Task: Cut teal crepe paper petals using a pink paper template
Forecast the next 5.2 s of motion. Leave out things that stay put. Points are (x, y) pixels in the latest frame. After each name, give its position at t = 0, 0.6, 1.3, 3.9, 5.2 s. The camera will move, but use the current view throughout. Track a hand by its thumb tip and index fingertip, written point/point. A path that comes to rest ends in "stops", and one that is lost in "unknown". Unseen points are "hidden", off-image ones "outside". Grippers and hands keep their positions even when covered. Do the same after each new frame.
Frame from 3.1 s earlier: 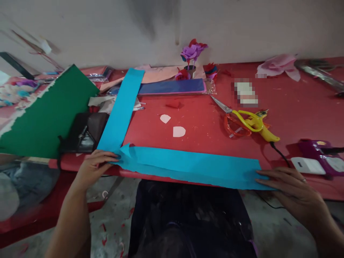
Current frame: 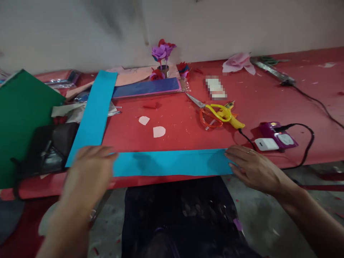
teal crepe paper strip: (169, 163) (149, 165) (172, 165) (178, 157) (181, 159)
left hand: (112, 160)/(124, 157) (214, 173)/(219, 154) (178, 173)/(180, 152) (179, 162)/(181, 144) (159, 148)/(157, 150)
right hand: (231, 164)/(223, 156) (217, 171)/(216, 154) (202, 169)/(196, 153) (167, 173)/(164, 158) (166, 172)/(163, 156)

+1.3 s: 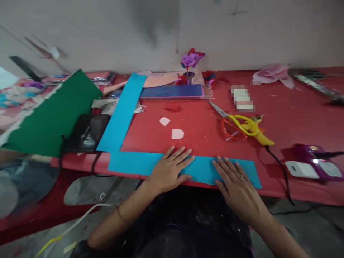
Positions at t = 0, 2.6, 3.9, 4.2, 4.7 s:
teal crepe paper strip: (185, 168) (193, 162) (195, 165) (186, 167) (190, 163)
left hand: (190, 178)/(195, 157) (195, 166)/(200, 149) (176, 149)/(174, 151) (170, 149)/(166, 150) (171, 149)/(168, 151)
right hand: (216, 180)/(212, 162) (179, 175)/(179, 160) (178, 174)/(177, 158) (182, 176)/(181, 158) (235, 164)/(227, 155)

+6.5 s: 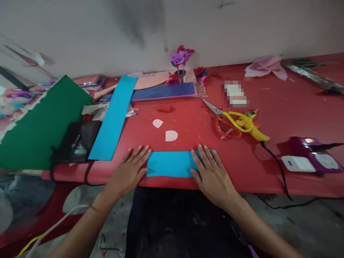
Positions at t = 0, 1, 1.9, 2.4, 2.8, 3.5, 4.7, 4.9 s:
teal crepe paper strip: (171, 163) (184, 167) (175, 119) (168, 124) (173, 138) (174, 137) (184, 128) (184, 128)
larger pink petal template: (171, 135) (170, 135) (142, 122) (142, 122) (142, 122) (142, 122) (150, 123) (158, 131)
smaller pink petal template: (157, 123) (157, 123) (127, 120) stops
left hand: (147, 168)/(151, 151) (165, 136)/(166, 132) (154, 109)/(155, 109) (163, 113)/(163, 112) (173, 124)/(176, 122) (164, 135)/(167, 123) (150, 122)/(150, 121) (160, 129)/(159, 129)
right hand: (193, 168)/(193, 151) (198, 160)/(201, 156) (190, 119)/(194, 122) (182, 129)/(186, 132) (185, 130)/(173, 132) (176, 142)/(171, 139) (184, 136)/(169, 134) (183, 136)/(170, 134)

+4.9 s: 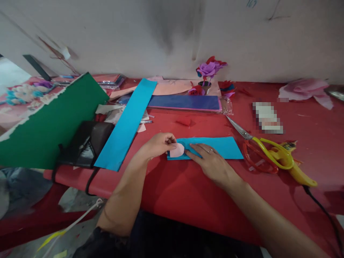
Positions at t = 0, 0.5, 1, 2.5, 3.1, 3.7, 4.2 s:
teal crepe paper strip: (204, 148) (205, 148) (204, 150) (208, 142) (202, 134) (210, 137) (219, 121)
larger pink petal template: (177, 150) (175, 152) (174, 153) (182, 153) (186, 146) (204, 159) (212, 157)
left hand: (178, 146)/(176, 145) (174, 150)/(175, 146) (173, 150)/(175, 149) (180, 142)/(178, 143) (187, 144)/(184, 140) (204, 153)/(202, 143) (212, 151)/(209, 140)
right hand: (202, 157)/(186, 152) (202, 158)/(186, 151) (194, 160)/(181, 156) (196, 158)/(186, 155) (193, 165)/(194, 175) (207, 154)/(205, 138) (221, 146)/(227, 118)

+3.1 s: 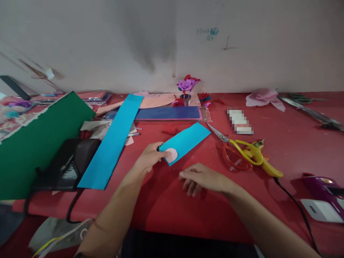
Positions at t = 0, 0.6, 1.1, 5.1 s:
teal crepe paper strip: (185, 142) (192, 145) (196, 130) (167, 133)
larger pink petal template: (171, 155) (185, 164) (189, 161) (180, 146)
red and yellow scissors: (231, 143) (231, 143) (231, 143) (206, 176)
left hand: (172, 153)/(170, 149) (187, 160)/(186, 151) (193, 157)/(191, 147) (180, 144)/(176, 143)
right hand: (180, 173)/(182, 183) (190, 160)/(188, 145) (200, 151)/(203, 126) (205, 177)/(202, 174)

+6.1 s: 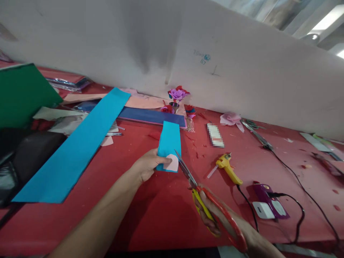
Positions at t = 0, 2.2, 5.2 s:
teal crepe paper strip: (170, 143) (178, 152) (174, 154)
larger pink petal template: (171, 163) (164, 174) (145, 177)
red and yellow scissors: (198, 191) (208, 199) hidden
left hand: (175, 160)/(172, 155) (169, 172)/(176, 154) (151, 172)/(161, 143)
right hand: (198, 197)/(188, 198) (220, 206)/(202, 193) unknown

